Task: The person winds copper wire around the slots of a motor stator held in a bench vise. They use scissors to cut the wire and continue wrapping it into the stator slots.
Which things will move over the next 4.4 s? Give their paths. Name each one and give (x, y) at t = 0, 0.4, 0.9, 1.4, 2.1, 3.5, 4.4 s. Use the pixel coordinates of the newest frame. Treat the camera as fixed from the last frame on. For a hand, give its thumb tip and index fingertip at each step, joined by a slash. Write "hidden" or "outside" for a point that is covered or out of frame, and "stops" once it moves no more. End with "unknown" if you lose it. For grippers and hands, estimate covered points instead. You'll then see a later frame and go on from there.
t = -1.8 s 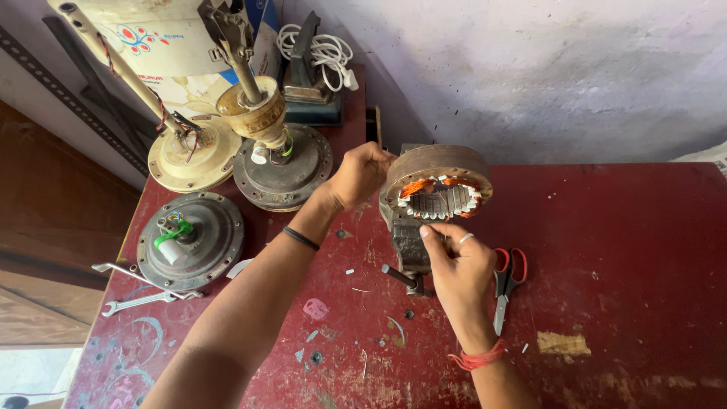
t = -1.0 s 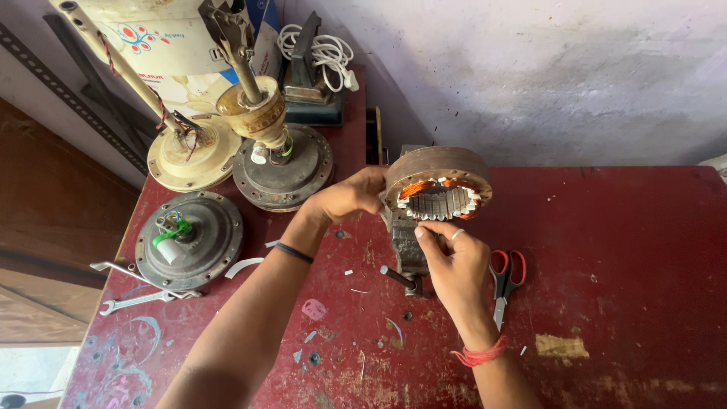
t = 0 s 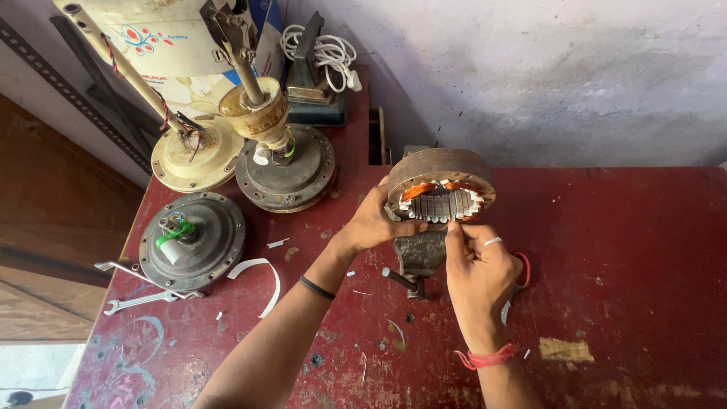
thin copper wire: (450, 220) (452, 218) (452, 219) (452, 230) (453, 226) (455, 230) (457, 235)
left hand: (424, 231)/(426, 186) (425, 229)/(424, 179) (437, 230)/(429, 169) (435, 229)/(431, 167) (432, 227)/(427, 169) (429, 229)/(429, 182) (427, 229)/(429, 188)
right hand: (453, 224)/(457, 235) (452, 223)/(456, 236) (449, 222)/(451, 236) (508, 197)/(494, 171) (490, 129)/(476, 172) (501, 208)/(459, 189) (457, 246)/(458, 251)

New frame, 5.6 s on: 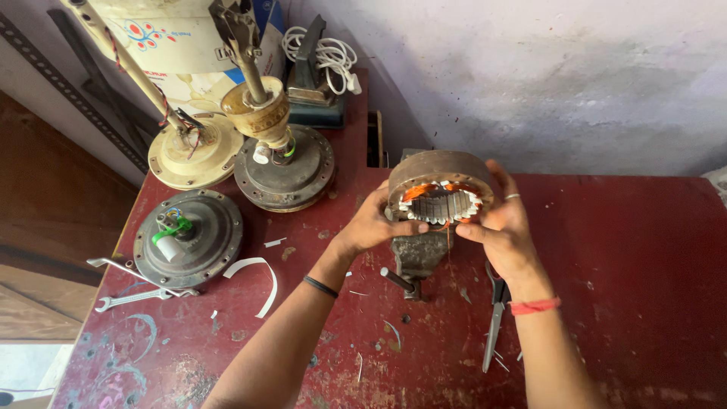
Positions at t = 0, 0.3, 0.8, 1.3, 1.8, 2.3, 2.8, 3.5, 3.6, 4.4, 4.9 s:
thin copper wire: (449, 239) (448, 223) (448, 219) (449, 224) (448, 228) (446, 270) (443, 259) (447, 224) stops
right hand: (463, 231)/(486, 166) (449, 225)/(453, 187) (450, 226)/(453, 192) (451, 232)/(471, 188) (447, 238)/(452, 232) (449, 329)/(445, 328) (469, 249)/(468, 246) (449, 224)/(448, 230) (448, 225)/(445, 228) stops

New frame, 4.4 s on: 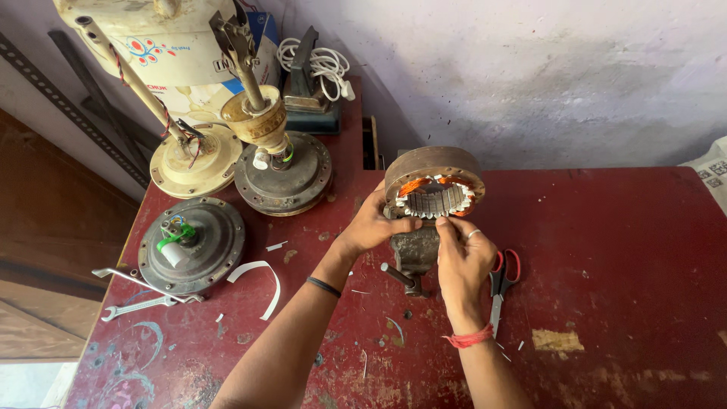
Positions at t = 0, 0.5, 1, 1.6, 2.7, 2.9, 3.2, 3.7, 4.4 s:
thin copper wire: (442, 218) (444, 216) (449, 230) (439, 286) (454, 293) (451, 268) (434, 230) (426, 225) (447, 200)
left hand: (419, 226)/(422, 189) (419, 227)/(422, 188) (419, 229)/(423, 193) (417, 231)/(416, 188) (437, 276)/(439, 264) (434, 273)/(433, 262) (423, 258)/(427, 248) (422, 235)/(390, 223) (416, 134)/(435, 187)
right hand: (441, 221)/(435, 223) (446, 218)/(438, 225) (453, 246)/(451, 243) (444, 354)/(444, 354) (477, 321)/(472, 312) (477, 277)/(474, 271) (468, 212)/(472, 205) (459, 207)/(467, 219) (456, 201)/(460, 210)

